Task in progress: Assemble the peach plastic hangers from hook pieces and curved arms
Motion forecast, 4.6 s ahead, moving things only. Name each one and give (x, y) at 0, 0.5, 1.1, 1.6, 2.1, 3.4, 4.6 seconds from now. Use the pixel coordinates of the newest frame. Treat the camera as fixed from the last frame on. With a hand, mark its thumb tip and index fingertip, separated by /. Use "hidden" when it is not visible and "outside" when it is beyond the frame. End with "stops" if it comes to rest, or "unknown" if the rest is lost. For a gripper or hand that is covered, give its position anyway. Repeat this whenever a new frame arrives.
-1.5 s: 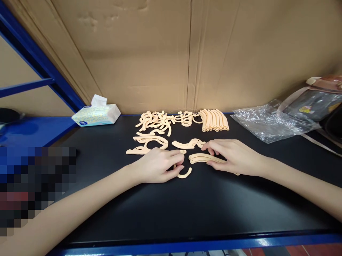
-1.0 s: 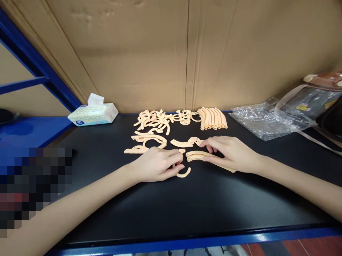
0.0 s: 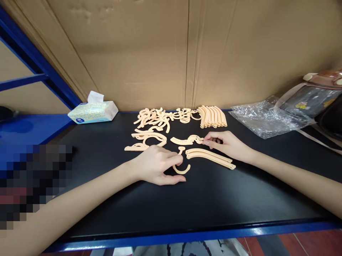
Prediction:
peach plastic hanger hook: (179, 164) (180, 164) (179, 159) (178, 151) (173, 144) (187, 152) (203, 127)
left hand: (185, 178)/(176, 168) (184, 175)/(178, 167) (177, 168)/(177, 167) (170, 151)/(171, 154) (167, 140)/(165, 143) (178, 147)/(176, 152) (184, 163)/(192, 159)
right hand: (203, 143)/(203, 146) (203, 144)/(203, 147) (203, 145)/(202, 147) (204, 146)/(203, 148) (204, 145)/(201, 141) (203, 148)/(199, 146) (210, 135)/(206, 127)

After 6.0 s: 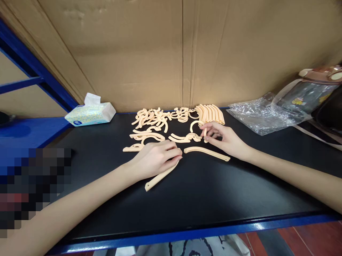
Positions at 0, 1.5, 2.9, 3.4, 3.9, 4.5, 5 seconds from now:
peach plastic hanger hook: (199, 127) (200, 127) (199, 138) (200, 138) stops
curved peach hanger arm: (163, 174) (173, 159) (184, 155) (187, 157) stops
left hand: (180, 156)/(180, 157) (179, 155)/(185, 150) (183, 159)/(197, 151) (182, 159)/(197, 151) (181, 158)/(196, 150) (179, 158)/(197, 152) (180, 159)/(198, 153)
right hand: (206, 138)/(201, 131) (204, 137)/(201, 136) (200, 149)/(196, 143) (200, 151)/(197, 148) stops

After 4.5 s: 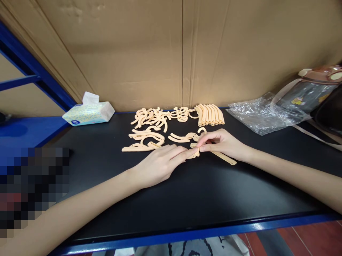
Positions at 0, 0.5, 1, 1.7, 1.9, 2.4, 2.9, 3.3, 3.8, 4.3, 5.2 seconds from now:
peach plastic hanger hook: (202, 139) (202, 138) (200, 138) (204, 137) (205, 138) (205, 140) (205, 141) (191, 173) (196, 156) (205, 132) (202, 130)
curved peach hanger arm: (187, 156) (186, 156) (187, 157) (185, 154) (184, 154) (184, 154) (185, 155) (174, 143) (177, 151) (174, 156) (176, 141)
curved peach hanger arm: (216, 153) (216, 153) (216, 153) (216, 153) (216, 153) (216, 153) (216, 153) (187, 158) (191, 160) (202, 151) (202, 151)
left hand: (179, 158)/(197, 152) (179, 159)/(198, 153) (181, 161)/(198, 155) (183, 159)/(194, 147) (181, 158)/(193, 146) (182, 158)/(194, 141) (182, 159)/(195, 147) (175, 148)/(193, 144) (186, 155)/(184, 156) (184, 163)/(177, 160) (181, 141)/(177, 142)
right hand: (199, 150)/(196, 149) (199, 151)/(197, 148) (197, 151)/(196, 150) (197, 148)/(196, 148) (197, 148)/(196, 149) (197, 150)/(196, 150) (198, 152)/(197, 153) (191, 180)/(191, 179) (191, 169)/(191, 168) (198, 143)/(197, 143) (192, 135)/(193, 135)

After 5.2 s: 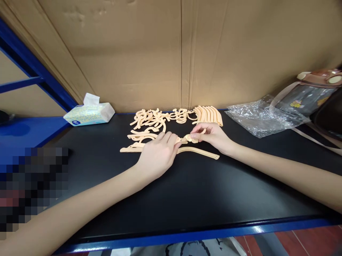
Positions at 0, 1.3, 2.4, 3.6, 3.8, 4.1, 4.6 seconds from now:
peach plastic hanger hook: (200, 132) (197, 132) (193, 138) (196, 139) (196, 139) (196, 140) (194, 145)
curved peach hanger arm: (174, 143) (177, 142) (178, 152) (178, 152) (176, 152) (178, 153) (180, 147)
curved peach hanger arm: (197, 150) (197, 150) (197, 150) (197, 150) (197, 150) (193, 157) hidden
left hand: (179, 142)/(175, 144) (179, 144)/(184, 139) (178, 154)/(186, 153) (183, 153)/(184, 149) (185, 153)/(180, 148) (185, 154)/(174, 152) (181, 148)/(177, 149)
right hand: (190, 137)/(191, 137) (191, 139)/(189, 137) (190, 148)/(189, 149) (187, 149)/(188, 150) (188, 150)/(189, 151) (188, 150)/(189, 151) (188, 156)/(188, 157)

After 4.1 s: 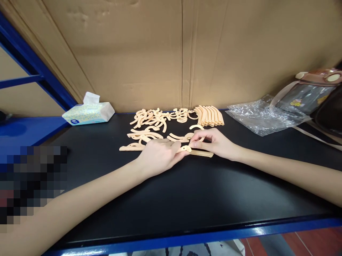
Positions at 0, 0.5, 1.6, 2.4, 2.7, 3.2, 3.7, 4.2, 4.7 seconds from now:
peach plastic hanger hook: (198, 137) (196, 141) (196, 133) (198, 133) (198, 133) (199, 133) (200, 134) (199, 132) (194, 128)
curved peach hanger arm: (179, 150) (182, 143) (184, 146) (183, 147) (183, 147) (182, 145) (181, 146) (181, 145) (178, 148)
left hand: (187, 151)/(175, 149) (183, 145)/(178, 147) (185, 148)/(184, 146) (183, 149)/(182, 148) (182, 149)/(182, 148) (181, 148)/(184, 143) (182, 148)/(183, 141) (181, 148)/(184, 140) (179, 153)/(184, 146)
right hand: (190, 146)/(191, 148) (190, 152)/(190, 154) (194, 140)/(195, 143) (192, 141)/(193, 144) (191, 141)/(193, 144) (190, 140)/(199, 142) (190, 140)/(199, 143) (191, 140)/(196, 142) (193, 147)/(187, 138)

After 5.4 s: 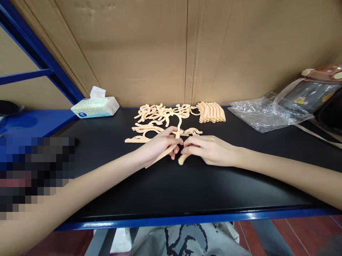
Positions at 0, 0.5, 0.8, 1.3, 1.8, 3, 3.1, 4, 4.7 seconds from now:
peach plastic hanger hook: (177, 122) (174, 126) (178, 126) (177, 126) (178, 128) (181, 132) (181, 131) (177, 130) (178, 128)
curved peach hanger arm: (162, 154) (160, 157) (161, 156) (159, 157) (160, 157) (160, 164) (161, 165) (158, 162) (159, 161)
curved peach hanger arm: (190, 152) (194, 155) (195, 149) (194, 142) (195, 142) (200, 142) (200, 142) (199, 145) (199, 145)
left hand: (184, 141)/(183, 137) (183, 135)/(179, 138) (186, 136)/(183, 140) (184, 133)/(185, 137) (183, 135)/(185, 140) (189, 138)/(186, 145) (189, 137)/(185, 144) (190, 138)/(182, 144) (189, 137)/(185, 144)
right hand: (195, 148)/(183, 153) (188, 159)/(188, 157) (189, 150)/(185, 150) (193, 141)/(184, 138) (188, 144)/(185, 139) (189, 148)/(192, 147) (189, 147)/(193, 148) (186, 152)/(191, 151) (186, 151)/(192, 150)

